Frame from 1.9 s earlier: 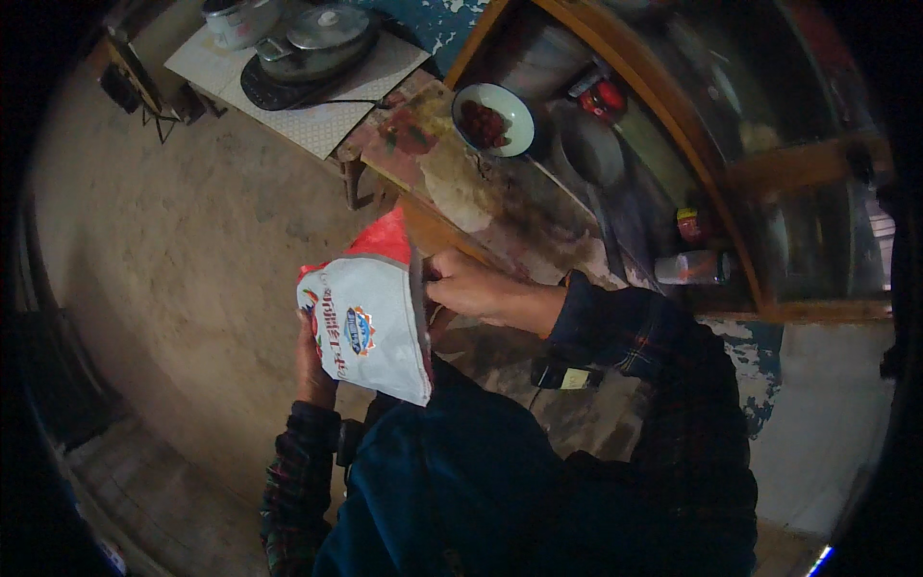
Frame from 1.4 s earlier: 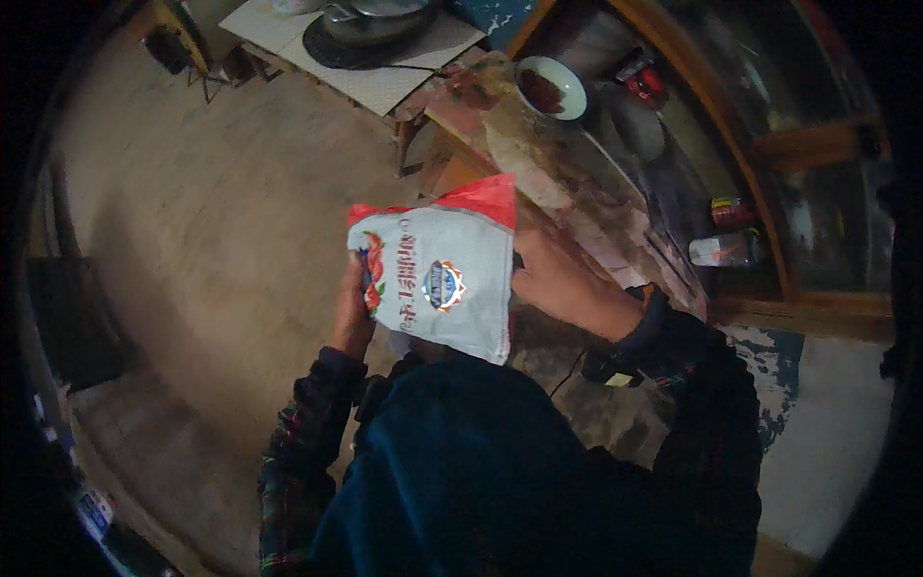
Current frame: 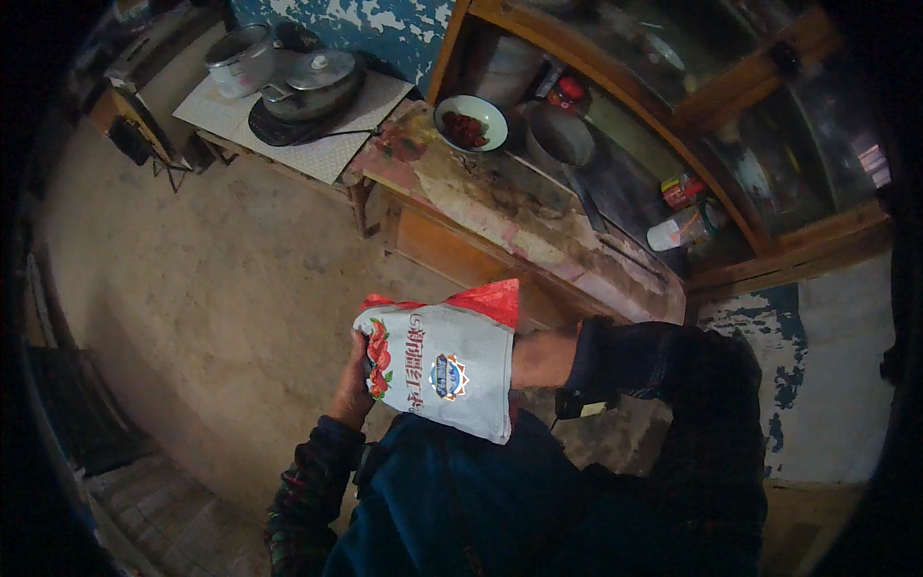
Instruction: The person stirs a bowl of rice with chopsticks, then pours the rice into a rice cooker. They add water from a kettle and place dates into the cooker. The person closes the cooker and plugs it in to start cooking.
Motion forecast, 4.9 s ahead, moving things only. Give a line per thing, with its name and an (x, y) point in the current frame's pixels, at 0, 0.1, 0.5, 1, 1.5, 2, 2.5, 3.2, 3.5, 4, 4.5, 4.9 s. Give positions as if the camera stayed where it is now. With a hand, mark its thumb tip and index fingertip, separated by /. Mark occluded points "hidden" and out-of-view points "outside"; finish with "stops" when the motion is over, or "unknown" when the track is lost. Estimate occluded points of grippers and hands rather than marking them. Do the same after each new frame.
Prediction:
white and red bag of dates: (440, 361) (444, 361) (443, 347) (415, 323) (390, 301) (391, 302) (392, 286) (394, 262) (444, 232) (542, 294) (650, 261) (642, 180)
left hand: (355, 330)/(389, 326) (356, 326)/(388, 324) (361, 312)/(390, 312) unknown
right hand: (459, 381)/(434, 346) (461, 367)/(439, 334) (453, 333)/(437, 308) (488, 128)/(488, 128) (490, 129)/(483, 120) (482, 120)/(477, 114) (523, 202)/(474, 199) (511, 292)/(498, 257) (489, 252)/(478, 226) (578, 300)/(559, 286) (664, 281)/(655, 276) (649, 189)/(649, 192)

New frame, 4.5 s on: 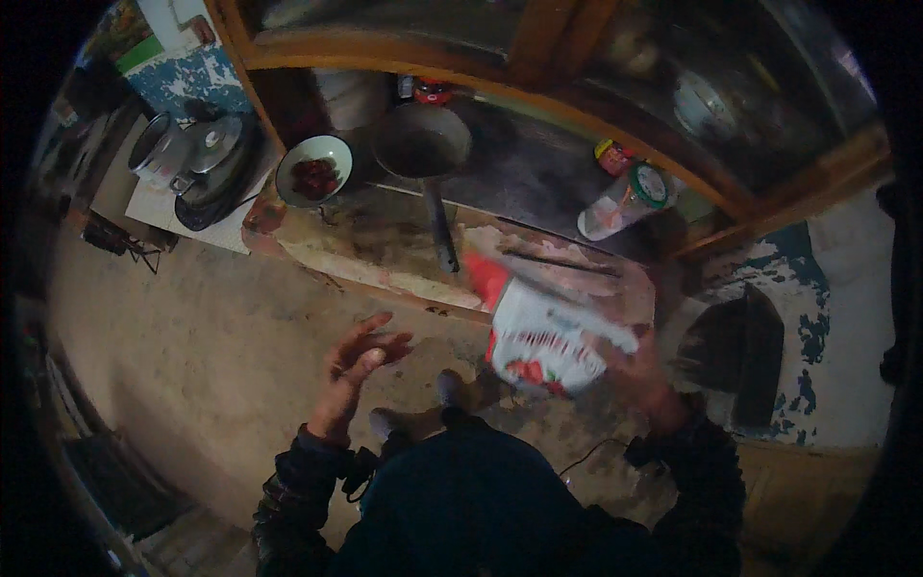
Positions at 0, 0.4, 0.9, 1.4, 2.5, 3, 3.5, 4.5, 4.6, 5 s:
white and red bag of dates: (545, 332) (559, 175) (537, 123) stops
enamel bowl with blue rim: (313, 170) (313, 170) (313, 170) (313, 173) (306, 295) (331, 343) (358, 398) (559, 493) (577, 489) (637, 471)
long-handled metal water ladle: (423, 143) (423, 143) (423, 143) (420, 142) (389, 199) (379, 227) (402, 275) (667, 465) (720, 470) (689, 516)
bunch of red dates: (314, 177) (314, 177) (314, 177) (315, 180) (310, 294) (333, 338) (357, 392) (547, 485) (570, 481) (628, 466)
left hand: (383, 354)/(386, 317) (337, 370)/(343, 357) (303, 323)/(311, 309) (314, 217)/(311, 202) (309, 335)/(309, 300) (327, 381)/(325, 338) (344, 425)/(341, 372) (498, 505)/(501, 464) (508, 505)/(512, 467) (577, 488)/(577, 461)
right hand: (588, 339)/(580, 326) (578, 182)/(583, 182) (519, 214)/(503, 226) (460, 219)/(442, 221) (484, 345)/(481, 312) (491, 389)/(488, 342) (521, 447)/(531, 401) (646, 548)/(643, 530) (677, 548)/(675, 530) (666, 544)/(660, 542)

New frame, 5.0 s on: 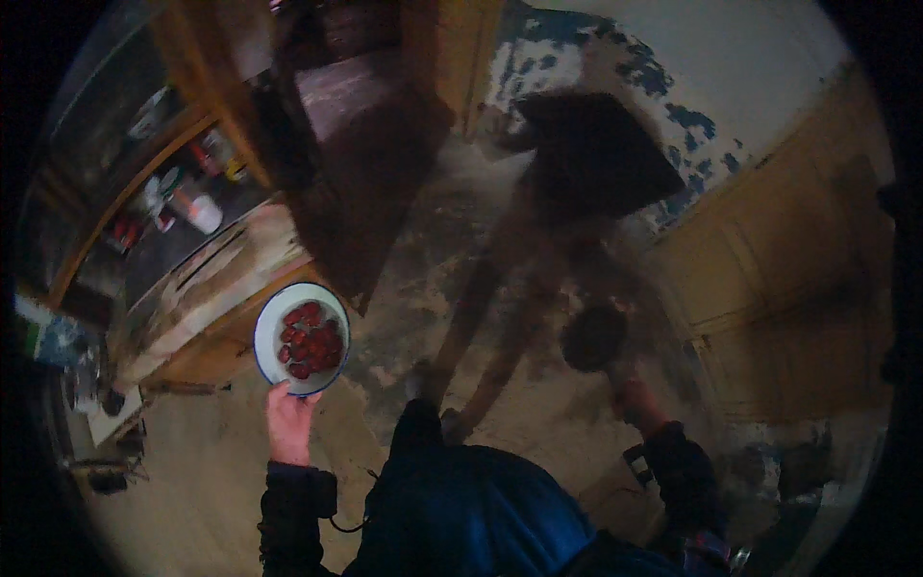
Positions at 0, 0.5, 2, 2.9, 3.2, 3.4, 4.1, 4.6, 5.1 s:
enamel bowl with blue rim: (301, 338) (380, 234) (511, 303) (414, 342) (398, 383) (386, 409) (278, 462) (253, 478) (203, 477)
long-handled metal water ladle: (594, 339) (665, 188) (575, 114) hidden hidden hidden hidden hidden hidden
bunch of red dates: (310, 339) (386, 232) (514, 298) (415, 353) (407, 395) (393, 420) (279, 480) (266, 486) (202, 491)
left hand: (280, 383)/(286, 363) (356, 273)/(360, 264) (548, 338)/(518, 330) (441, 367)/(408, 370) (437, 402)/(404, 407) (426, 426)/(395, 434) (308, 484)/(291, 479) (277, 501)/(264, 494) (222, 497)/(216, 493)
right hand: (615, 385)/(609, 386) (670, 233)/(666, 228) (580, 142)/(577, 128) (408, 352)/(400, 351) (416, 386)/(388, 404) (405, 400)/(370, 433) (283, 482)/(269, 477) (266, 483)/(258, 479) (207, 484)/(193, 492)

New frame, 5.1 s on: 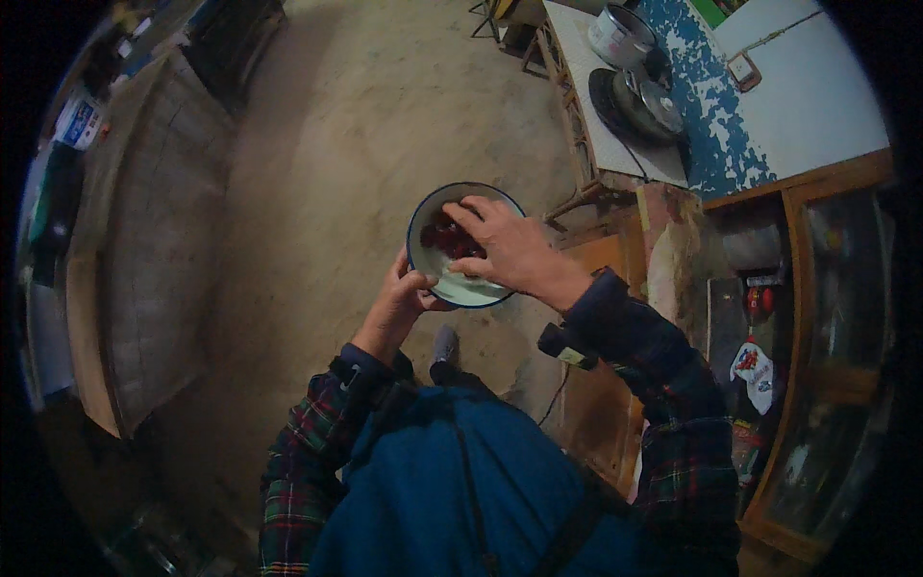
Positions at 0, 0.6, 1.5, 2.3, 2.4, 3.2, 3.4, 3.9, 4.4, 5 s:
enamel bowl with blue rim: (467, 245) (473, 130) (411, 73) (443, 26) (445, 25) (486, 5) (480, 0) outside stops
bunch of red dates: (448, 238) (464, 131) (400, 75) (432, 25) (435, 27) (465, 15) (463, 14) outside outside outside
left hand: (430, 279)/(433, 241) (435, 144)/(445, 128) (377, 84)/(392, 78) (413, 34)/(419, 34) (419, 31)/(424, 31) (454, 2)/(463, 6) outside/(459, 2) outside stops
right hand: (457, 260)/(452, 211) (461, 113)/(465, 104) (409, 68)/(408, 53) (435, 21)/(432, 4) (441, 23)/(438, 6) (468, 9)/(472, 4) outside outside outside outside

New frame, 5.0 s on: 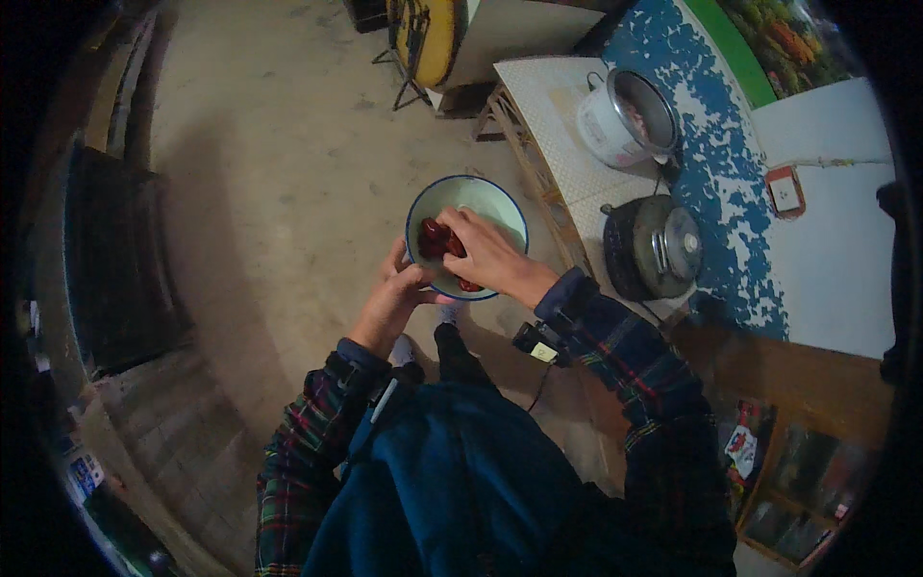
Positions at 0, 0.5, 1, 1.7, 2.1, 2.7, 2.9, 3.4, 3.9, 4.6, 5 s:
enamel bowl with blue rim: (467, 237) (506, 195) (542, 172) (559, 144) (545, 119) (546, 109) (551, 103) (558, 107) (564, 104) (562, 97) (553, 104)
bunch of red dates: (440, 242) (472, 197) (514, 179) (552, 131) (559, 115) (559, 99) (561, 101) (597, 93) (635, 106) stops
small handful of red dates: hidden hidden hidden hidden hidden (527, 108) (531, 104) (554, 109) (558, 107) (546, 103) (541, 119)
left hand: (427, 263)/(429, 226) (469, 223)/(466, 193) (506, 190)/(504, 166) (520, 143)/(528, 132) (507, 117)/(513, 109) (512, 104)/(517, 99) (519, 100)/(522, 95) (530, 105)/(528, 100) (537, 102)/(533, 98) (536, 97)/(532, 92) (523, 104)/(522, 98)
right hand: (443, 253)/(437, 213) (481, 216)/(480, 186) (522, 190)/(524, 167) (549, 121)/(543, 128) (564, 89)/(547, 90) (560, 69)/(555, 88) (561, 71)/(561, 92) (604, 67)/(600, 82) (649, 105)/(648, 114) (552, 108)/(550, 87) (537, 116)/(545, 116)

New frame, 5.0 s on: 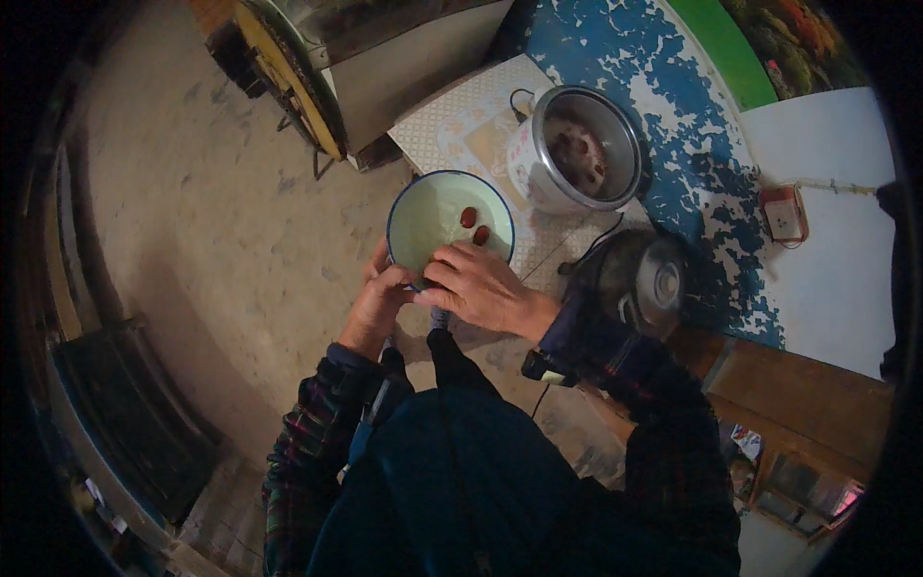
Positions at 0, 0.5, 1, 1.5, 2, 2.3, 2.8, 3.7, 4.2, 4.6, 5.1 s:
enamel bowl with blue rim: (450, 235) (455, 236) (467, 230) (460, 222) (451, 225) (456, 231) (437, 217) (437, 254) (588, 426) (606, 525) (607, 574)
small handful of red dates: (437, 274) (472, 239) (533, 195) (563, 170) (585, 153) (585, 153) hidden hidden hidden hidden hidden
pair of red dates: (475, 226) (454, 224) (478, 234) (477, 215) (476, 222) (522, 187) (585, 143) hidden hidden hidden hidden
left hand: (407, 272)/(410, 234) (416, 271)/(421, 236) (425, 263)/(428, 229) (422, 258)/(423, 223) (411, 260)/(412, 226) (410, 261)/(414, 230) (395, 251)/(403, 224) (388, 258)/(405, 226) (565, 428)/(575, 410) (599, 525)/(604, 512) (611, 572)/(613, 563)
right hand: (426, 292)/(438, 279) (460, 212)/(471, 250) (541, 150)/(531, 193) (549, 156)/(547, 140) (486, 241)/(480, 233) (467, 263)/(474, 255) (591, 134)/(592, 131) (568, 377)/(567, 368) (544, 528)/(545, 520) outside outside

